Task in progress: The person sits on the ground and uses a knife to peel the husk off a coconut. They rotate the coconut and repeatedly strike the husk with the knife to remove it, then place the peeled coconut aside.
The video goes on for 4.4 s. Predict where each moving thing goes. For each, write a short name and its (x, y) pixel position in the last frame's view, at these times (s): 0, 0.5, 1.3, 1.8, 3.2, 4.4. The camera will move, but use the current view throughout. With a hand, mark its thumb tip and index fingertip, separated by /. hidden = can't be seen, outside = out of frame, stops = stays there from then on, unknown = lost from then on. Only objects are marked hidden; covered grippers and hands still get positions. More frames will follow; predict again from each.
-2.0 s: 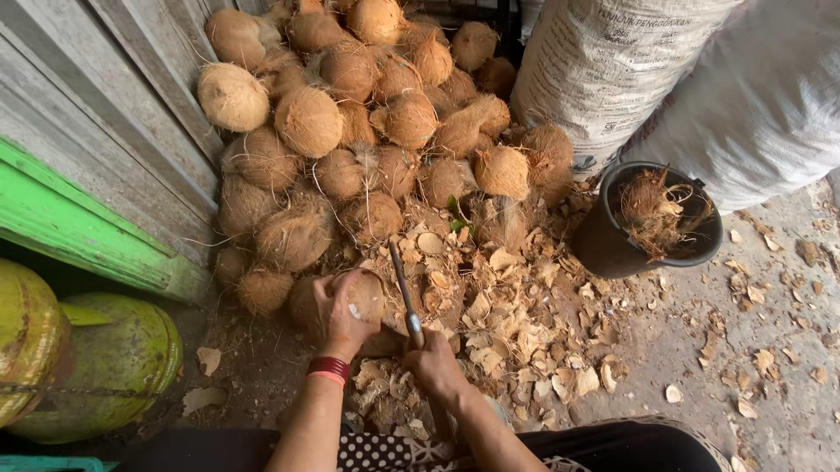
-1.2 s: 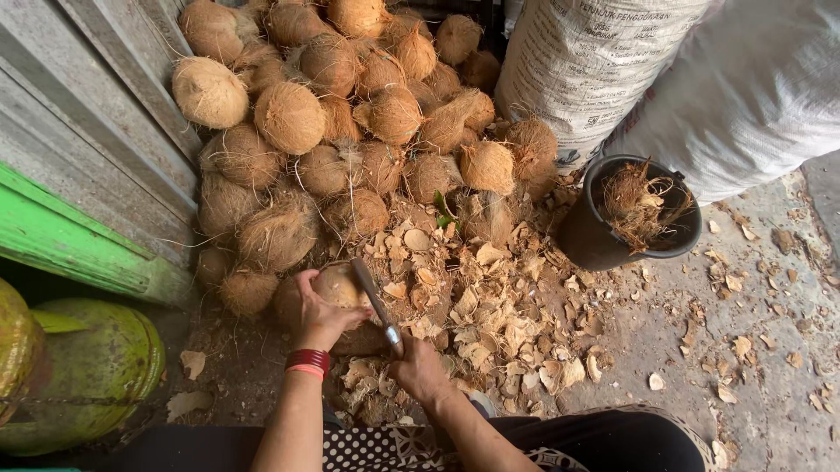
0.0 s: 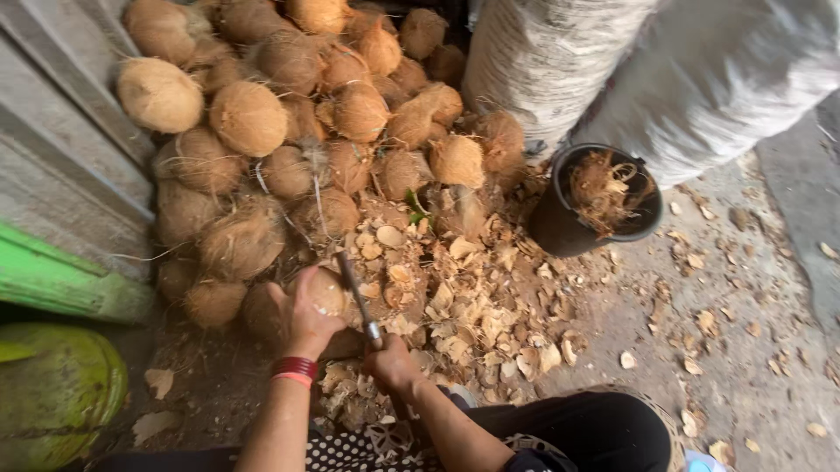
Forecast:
large cleaver knife: (364, 312) (354, 323) (381, 314) (356, 313) (376, 315) (383, 304)
left hand: (346, 323)/(318, 266) (346, 330)/(301, 264) (334, 336)/(317, 269) (349, 320)/(313, 271) (338, 318)/(302, 267) (339, 328)/(314, 270)
right hand: (369, 367)/(371, 356) (369, 364)/(361, 357) (389, 348)/(385, 355) (371, 354)/(371, 348) (384, 350)/(379, 355) (386, 346)/(381, 338)

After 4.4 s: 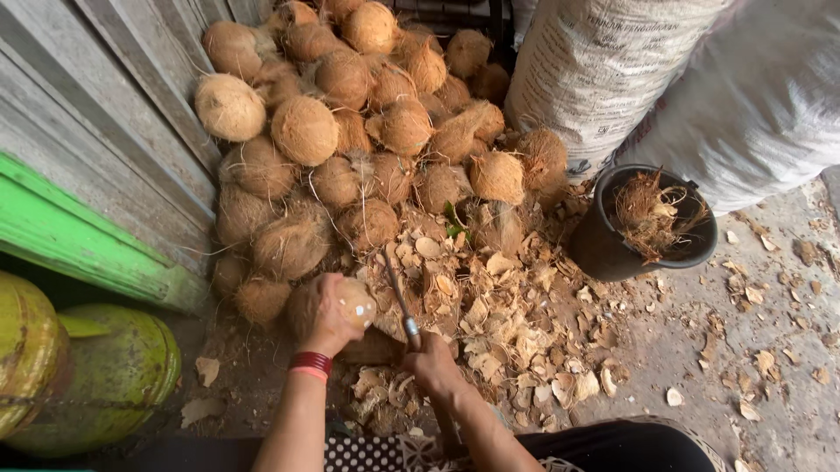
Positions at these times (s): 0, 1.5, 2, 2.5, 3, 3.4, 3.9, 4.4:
smooth coconut with white patches: (350, 304) (350, 303) (344, 309) (354, 300) (345, 297) (356, 302) (339, 291) (355, 298)
large cleaver knife: (404, 311) (390, 316) (410, 319) (426, 314) (387, 313) (380, 320) (422, 305) (341, 324)
left hand: (361, 332)/(339, 275) (366, 329)/(347, 274) (366, 331)/(332, 283) (367, 329)/(350, 273) (358, 329)/(340, 276) (371, 328)/(342, 268) (361, 325)/(331, 268) (373, 316)/(347, 280)
right hand: (405, 353)/(401, 344) (386, 361)/(385, 359) (403, 358)/(405, 356) (411, 350)/(409, 349) (381, 367)/(383, 361) (389, 370)/(383, 360) (417, 355)/(413, 357) (381, 366)/(385, 361)

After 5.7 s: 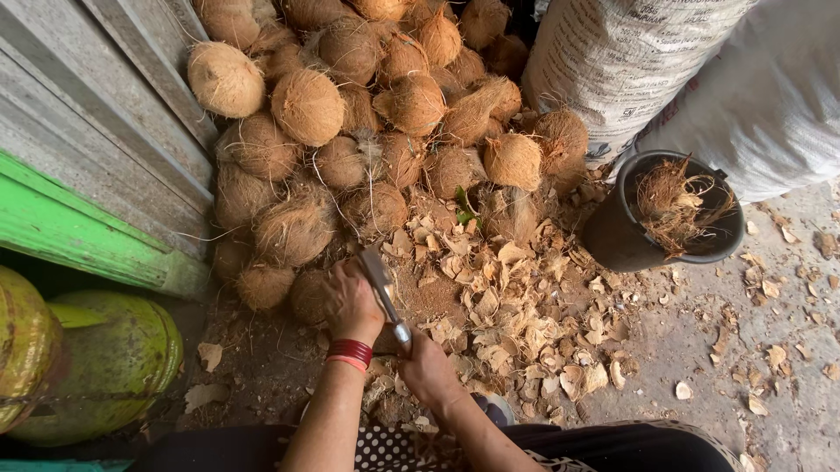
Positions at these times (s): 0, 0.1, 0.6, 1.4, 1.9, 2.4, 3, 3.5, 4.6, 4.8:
large cleaver knife: (390, 309) (412, 318) (393, 315) (390, 305) (385, 308) (394, 289) (392, 306) (405, 316) (351, 328) (391, 317)
left hand: (381, 300)/(358, 266) (383, 319)/(349, 271) (387, 324)/(348, 262) (377, 317)/(346, 265) (371, 326)/(350, 263) (375, 326)/(344, 263) (384, 316)/(350, 265) (380, 309)/(332, 267) (376, 314)/(340, 270) (377, 322)/(334, 271)
right hand: (411, 363)/(404, 358) (412, 362)/(408, 360) (405, 366)/(403, 362) (408, 359)/(405, 357) (402, 365)/(399, 355) (395, 355)/(402, 351) (396, 363)/(393, 354) (399, 363)/(399, 360) (393, 367)/(392, 369) (404, 363)/(397, 355)

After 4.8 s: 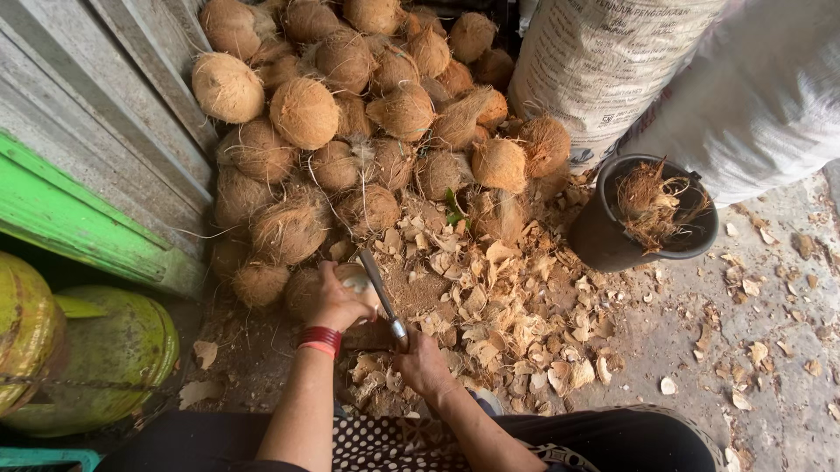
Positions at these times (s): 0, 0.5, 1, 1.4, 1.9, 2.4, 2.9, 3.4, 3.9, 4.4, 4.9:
smooth coconut with white patches: (352, 287) (364, 288) (352, 289) (342, 293) (338, 301) (356, 292) (353, 291) (350, 294) (410, 323) (410, 325) (410, 334)
large cleaver knife: (388, 309) (368, 312) (400, 310) (389, 317) (397, 302) (397, 293) (384, 314) (406, 314) (467, 345) (470, 343) (467, 360)
left hand: (375, 314)/(334, 266) (373, 314)/(343, 265) (365, 326)/(343, 263) (357, 327)/(335, 268) (347, 327)/(325, 274) (372, 317)/(347, 261) (379, 319)/(349, 260) (364, 324)/(346, 269) (430, 322)/(388, 305) (401, 307)/(399, 321) (401, 319)/(384, 341)
right hand: (400, 354)/(394, 347) (390, 352)/(391, 351) (402, 361)/(402, 357) (401, 353)/(392, 357) (392, 355)/(395, 350) (395, 353)/(404, 350) (394, 360)/(390, 354) (402, 353)/(400, 351) (467, 385)/(466, 387) (467, 377)/(472, 382) (463, 392)/(475, 403)

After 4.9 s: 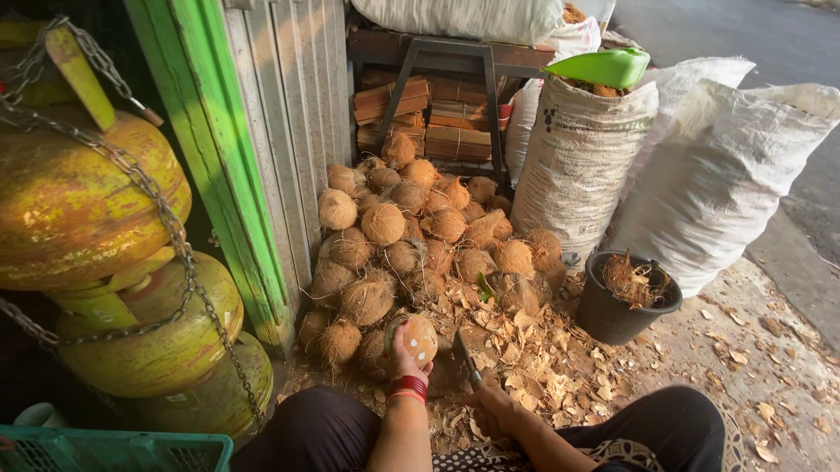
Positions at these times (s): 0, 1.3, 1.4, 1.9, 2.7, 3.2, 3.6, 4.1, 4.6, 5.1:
smooth coconut with white patches: (413, 340) (361, 298) (366, 298) (373, 308) (376, 311) (373, 310) (369, 309) (364, 299) (365, 309) (363, 301)
large cleaver knife: (469, 367) (401, 318) (404, 318) (429, 311) (402, 316) (410, 323) (412, 324) (399, 318) (418, 308) (410, 329)
left hand: (405, 325)/(387, 347) (392, 319)/(355, 274) (390, 327)/(360, 275) (381, 336)/(367, 283) (391, 337)/(371, 281) (396, 338)/(369, 281) (388, 344)/(366, 283) (399, 323)/(357, 273) (379, 340)/(354, 285) (377, 341)/(363, 273)
right hand: (464, 400)/(476, 411) (407, 363)/(405, 358) (406, 362)/(403, 355) (417, 350)/(418, 357) (416, 368)/(418, 367) (415, 373)/(411, 366) (416, 366)/(414, 369) (403, 368)/(401, 361) (411, 362)/(418, 364) (412, 377)/(410, 368)

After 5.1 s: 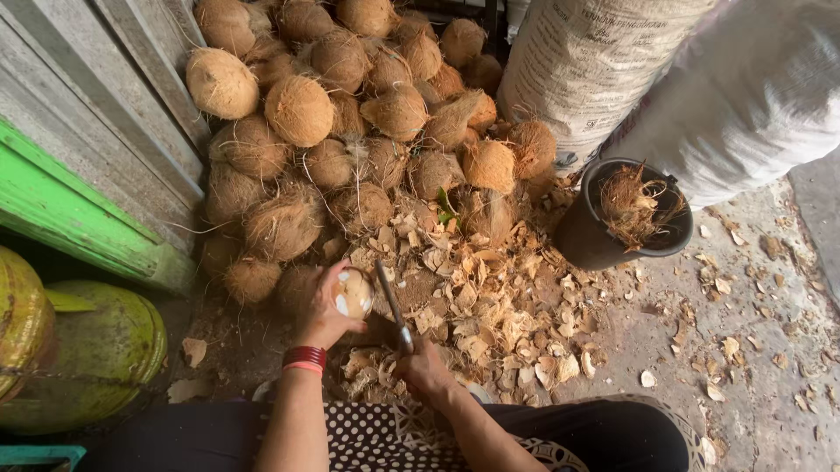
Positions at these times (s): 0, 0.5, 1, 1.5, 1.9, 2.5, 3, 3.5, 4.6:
smooth coconut with white patches: (349, 294) (374, 302) (365, 295) (363, 292) (356, 297) (364, 294) (364, 299) (358, 296) (357, 291)
large cleaver knife: (398, 321) (410, 318) (409, 318) (400, 313) (397, 323) (395, 306) stops
left hand: (364, 334)/(349, 265) (378, 329)/(366, 274) (383, 321)/(356, 270) (375, 324)/(357, 271) (379, 319)/(348, 270) (369, 316)/(357, 258) (370, 319)/(359, 265) (374, 317)/(350, 263) (364, 324)/(356, 271)
right hand: (400, 369)/(399, 361) (400, 366)/(402, 360) (406, 355)/(399, 359) (397, 363)/(398, 354) (404, 365)/(402, 370) (406, 353)/(400, 350) (406, 361)/(403, 355) (408, 354)/(406, 350) (392, 354)/(396, 350)

